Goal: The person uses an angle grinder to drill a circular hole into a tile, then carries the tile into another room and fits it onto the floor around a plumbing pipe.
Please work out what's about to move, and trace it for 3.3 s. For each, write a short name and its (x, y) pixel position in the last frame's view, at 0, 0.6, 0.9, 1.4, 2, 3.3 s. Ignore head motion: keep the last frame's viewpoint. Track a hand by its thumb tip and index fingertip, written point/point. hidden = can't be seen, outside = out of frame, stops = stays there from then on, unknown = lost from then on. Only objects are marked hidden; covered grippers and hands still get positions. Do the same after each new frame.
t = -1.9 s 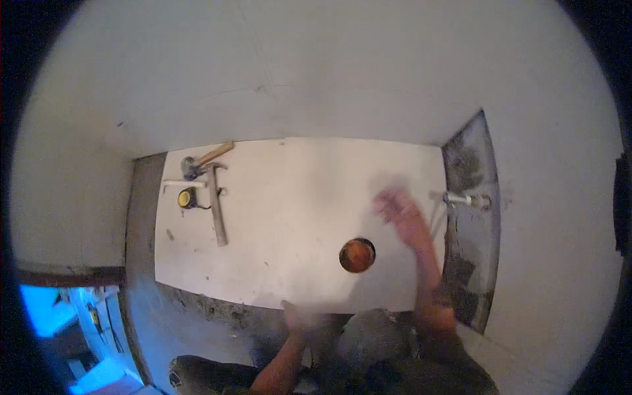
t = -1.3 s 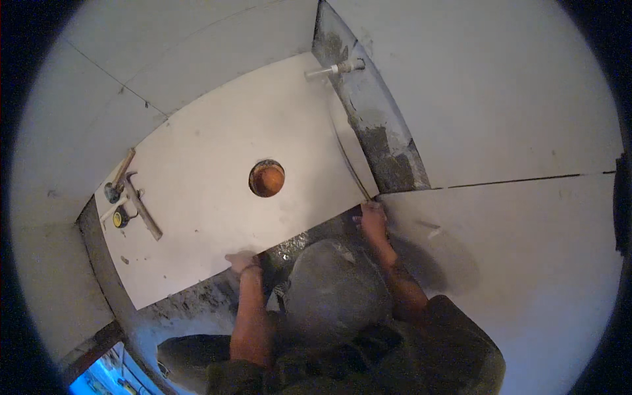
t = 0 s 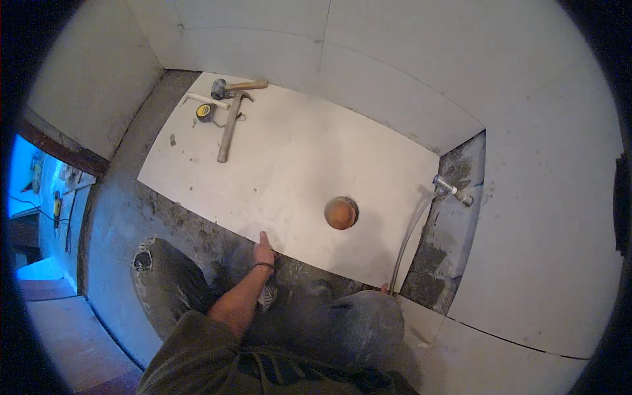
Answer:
white tile with a circular hole: (353, 190) (361, 195) (355, 197) (355, 198) (349, 198) (367, 191)
left hand: (260, 229)/(270, 243) (265, 229)/(272, 238) (253, 229)/(264, 240) (252, 228)/(263, 235) (249, 229)/(260, 237) (278, 237)/(289, 252)
right hand: (387, 282)/(378, 280) (386, 283)/(380, 278) (383, 284)/(379, 278) (382, 283)/(377, 277) (382, 281)/(377, 276) (399, 336)/(395, 335)

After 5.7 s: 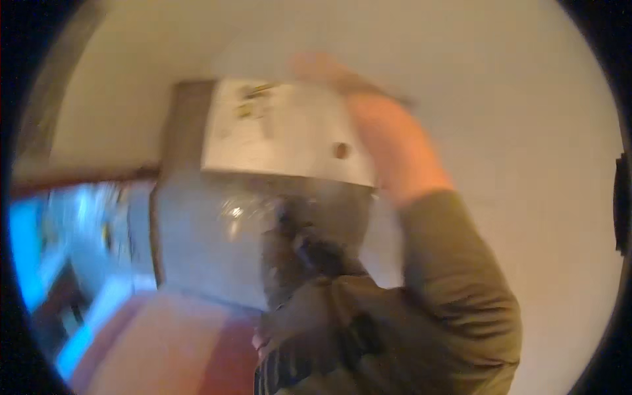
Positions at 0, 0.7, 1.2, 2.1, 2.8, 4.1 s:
left hand: (250, 317)/(249, 316) (148, 259)/(150, 256) (134, 168)/(135, 164) (137, 195)/(138, 193) (142, 207)/(142, 207) (139, 176)/(139, 177)
right hand: (354, 163)/(356, 157) (310, 266)/(314, 262) (252, 273)/(256, 269) (239, 299)/(244, 298) (257, 293)/(259, 292) (266, 286)/(268, 286)

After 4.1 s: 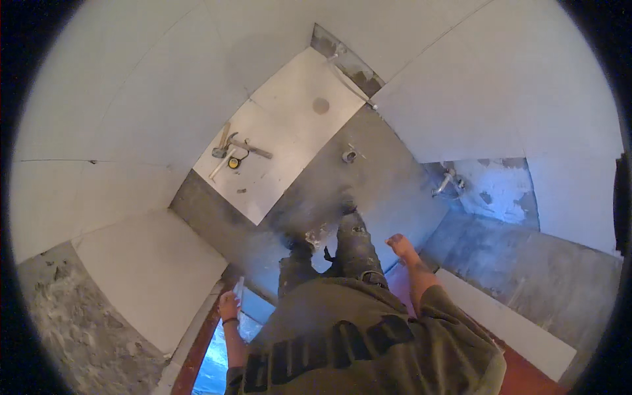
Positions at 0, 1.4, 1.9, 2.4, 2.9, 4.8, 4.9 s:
left hand: (232, 293)/(232, 293) (360, 245)/(356, 250) (368, 255)/(364, 261) (365, 251)/(362, 256) (363, 250)/(359, 256) (415, 317)/(410, 322) (419, 324)/(416, 332)
right hand: (385, 242)/(386, 240) (427, 132)/(426, 135) (429, 145)/(429, 146) (423, 139)/(423, 140) (425, 138)/(424, 140) (417, 103)/(414, 102) (420, 97)/(416, 97)

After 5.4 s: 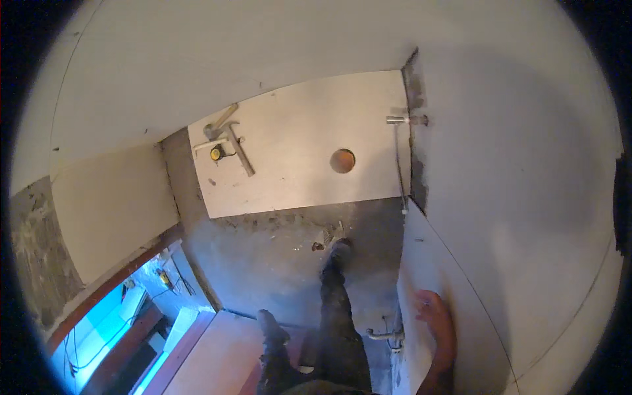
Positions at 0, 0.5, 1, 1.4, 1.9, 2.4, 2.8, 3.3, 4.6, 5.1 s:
left hand: (229, 394)/outside (215, 379)/(219, 381) (225, 343)/(222, 337) outside outside outside outside outside (272, 367)/(266, 360) (261, 362)/(259, 355)
right hand: (418, 307)/(419, 294) (429, 299)/(430, 288) (409, 114)/(417, 91) unknown

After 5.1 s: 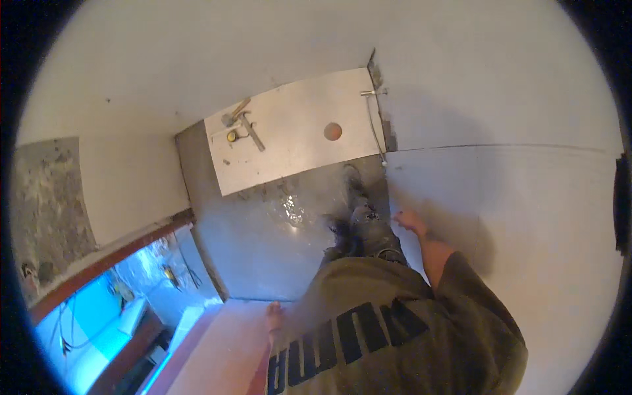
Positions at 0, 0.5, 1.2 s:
left hand: (282, 304)/(279, 300) (259, 299)/(253, 292) (272, 283)/(272, 282)
right hand: (392, 218)/(396, 216) (384, 198)/(389, 199) (400, 184)/(403, 183)

